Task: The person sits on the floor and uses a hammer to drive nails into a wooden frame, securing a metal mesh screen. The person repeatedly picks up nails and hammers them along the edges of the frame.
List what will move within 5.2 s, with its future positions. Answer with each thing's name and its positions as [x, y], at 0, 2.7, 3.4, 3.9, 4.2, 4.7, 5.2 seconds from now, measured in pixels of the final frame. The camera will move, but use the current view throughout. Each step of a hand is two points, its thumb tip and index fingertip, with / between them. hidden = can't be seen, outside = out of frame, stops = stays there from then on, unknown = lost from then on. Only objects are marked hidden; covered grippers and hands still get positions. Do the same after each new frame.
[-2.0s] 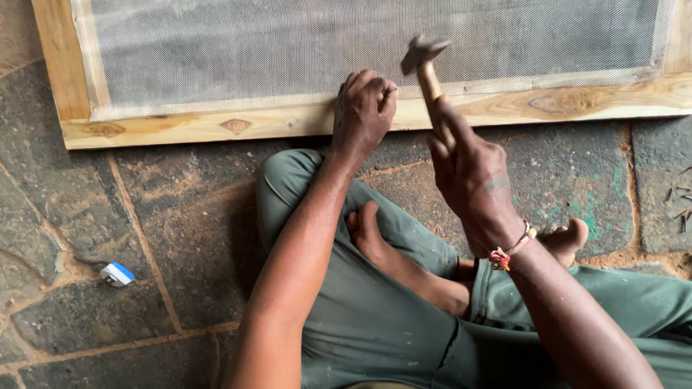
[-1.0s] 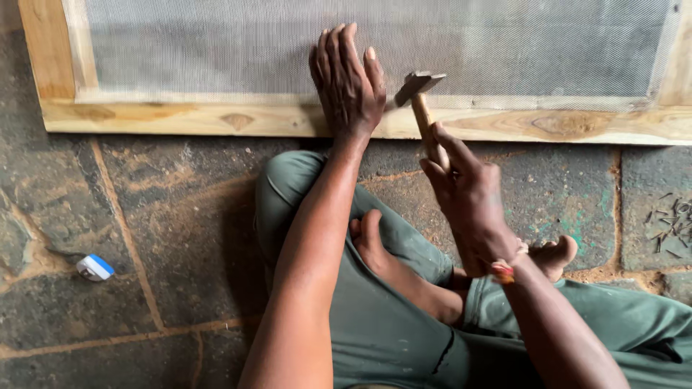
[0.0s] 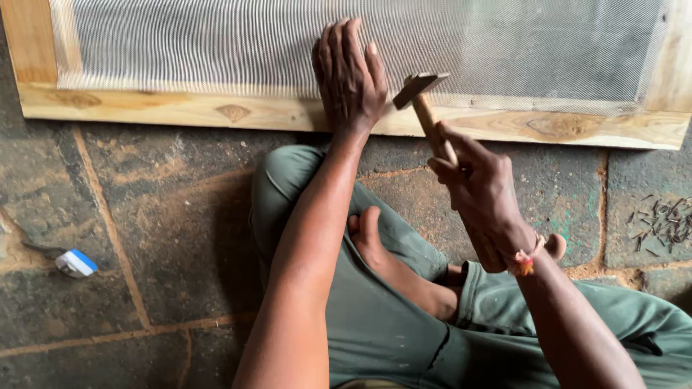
hammer with wooden handle: [446, 155] [468, 252] stops
small metal nail: hidden hidden hidden [685, 211] [677, 180] [506, 200] [416, 108]
right hand: [440, 160]/[450, 123] [690, 209]/[689, 211] [680, 211]/[684, 210] outside outside [510, 202]/[520, 197] [494, 176]/[507, 166]

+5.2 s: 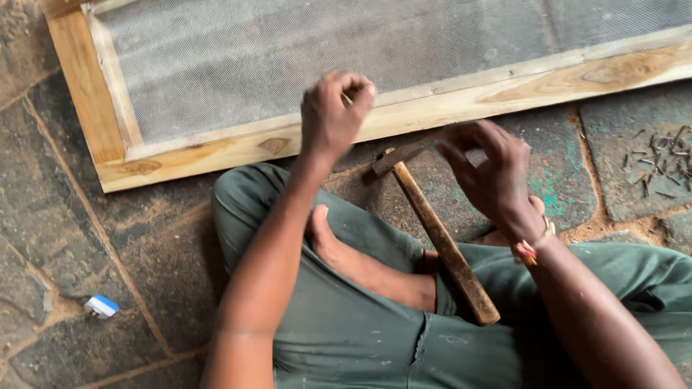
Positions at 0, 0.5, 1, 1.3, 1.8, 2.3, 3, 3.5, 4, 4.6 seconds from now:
hammer with wooden handle: [436, 229] [436, 229] [436, 229] [436, 229] [433, 225] [422, 146] [415, 154] [410, 141] [412, 128] [402, 150]
small metal nail: [347, 98] [354, 93] [359, 93] [362, 102] [363, 103] [367, 101] [370, 102] hidden hidden hidden
left hand: [373, 90]/[372, 94] [366, 90]/[362, 97] [364, 92]/[364, 96] [367, 100]/[365, 99] [370, 99]/[365, 100] [372, 99]/[365, 99] [372, 99]/[364, 99] [324, 78]/[314, 61] stops
right hand: [439, 146]/[448, 133] [400, 106]/[391, 94] [406, 111]/[391, 104] [403, 117]/[390, 109] [418, 206]/[431, 184] [425, 183]/[437, 134] [416, 171]/[420, 129] [412, 165]/[415, 122] [412, 158]/[416, 115] [412, 181]/[409, 136]

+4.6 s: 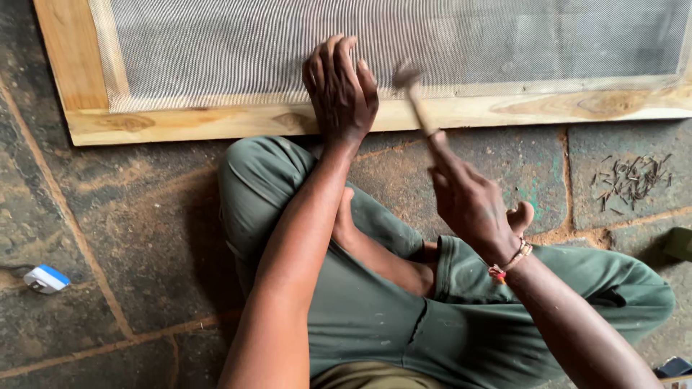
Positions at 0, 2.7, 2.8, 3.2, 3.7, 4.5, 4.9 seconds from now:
hammer with wooden handle: [436, 146] [450, 242] stops
small metal nail: hidden hidden hidden hidden hidden [549, 175] [437, 185]
right hand: [434, 175]/[441, 133] [631, 175]/[622, 174] [639, 170]/[623, 169] [650, 187]/[647, 180] [617, 188]/[621, 175] [577, 165]/[566, 163] [450, 190]/[433, 190]

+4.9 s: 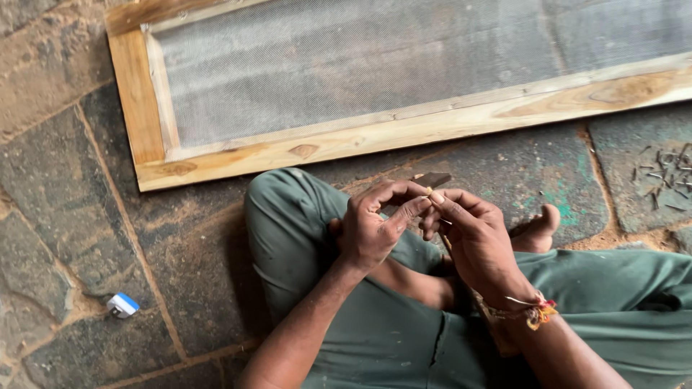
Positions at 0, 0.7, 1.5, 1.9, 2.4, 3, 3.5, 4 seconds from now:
hammer with wooden handle: [463, 265] [463, 265] [463, 265] [463, 265] [463, 265] [463, 265] [461, 254] [466, 312]
small metal nail: [429, 193] [324, 112] [339, 116] [342, 118] [333, 116] [336, 121] [339, 116] [337, 106]
left hand: [426, 200]/[424, 189] [335, 110]/[333, 114] [341, 116]/[338, 120] [344, 117]/[341, 121] [338, 114]/[336, 121] [340, 119]/[337, 124] [341, 114]/[337, 119] [344, 104]/[341, 111]
right hand: [444, 198]/[429, 200] [388, 152]/[391, 141] [375, 126]/[363, 126] [372, 125]/[363, 126] [370, 126]/[364, 126] [366, 134]/[362, 134] [438, 237]/[446, 224] [455, 319]/[479, 251]

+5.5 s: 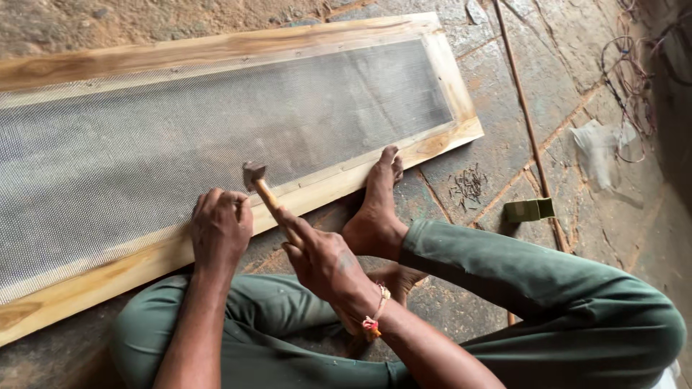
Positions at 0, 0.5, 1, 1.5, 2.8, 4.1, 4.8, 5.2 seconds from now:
hammer with wooden handle: [294, 234] [296, 231] [299, 237] [303, 226] [310, 228] [322, 199] [319, 226] [313, 238]
left hand: [245, 201]/[239, 199] [237, 196]/[236, 197] [207, 165]/[205, 165] [186, 158]/[187, 159] outside outside outside outside
right hand: [289, 247]/[284, 210] [294, 244]/[286, 217] [296, 244]/[293, 215] [295, 235]/[294, 204] [302, 241]/[302, 208] [303, 207]/[289, 175] [314, 243]/[302, 214] [310, 247]/[300, 219]

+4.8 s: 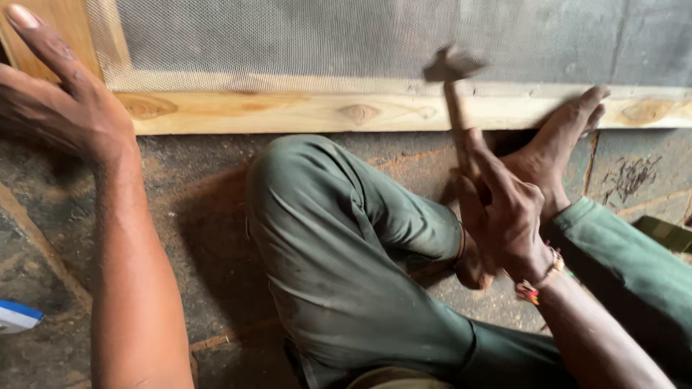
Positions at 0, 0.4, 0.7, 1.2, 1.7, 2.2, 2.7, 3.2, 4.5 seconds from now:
hammer with wooden handle: [467, 157] [445, 162] [439, 149] [429, 253] [359, 275] [355, 291] [351, 306] [347, 322] [347, 322]
wooden frame with metal mesh: [438, 15] [438, 15] outside [528, 27] [643, 30] stops
left hand: [55, 59]/outside [48, 47]/outside [29, 5]/outside outside/[70, 34] [321, 0]/outside [579, 37]/outside [559, 74]/[539, 8] [466, 75]/[430, 19] [480, 83]/[455, 37]
right hand: [459, 176]/[471, 138] [446, 175]/[459, 141] [445, 176]/[457, 140] [469, 353]/[470, 292] [436, 358]/[420, 319] [627, 145]/[626, 141] [614, 177]/[615, 176] [591, 182]/[595, 177] [585, 186]/[591, 182]

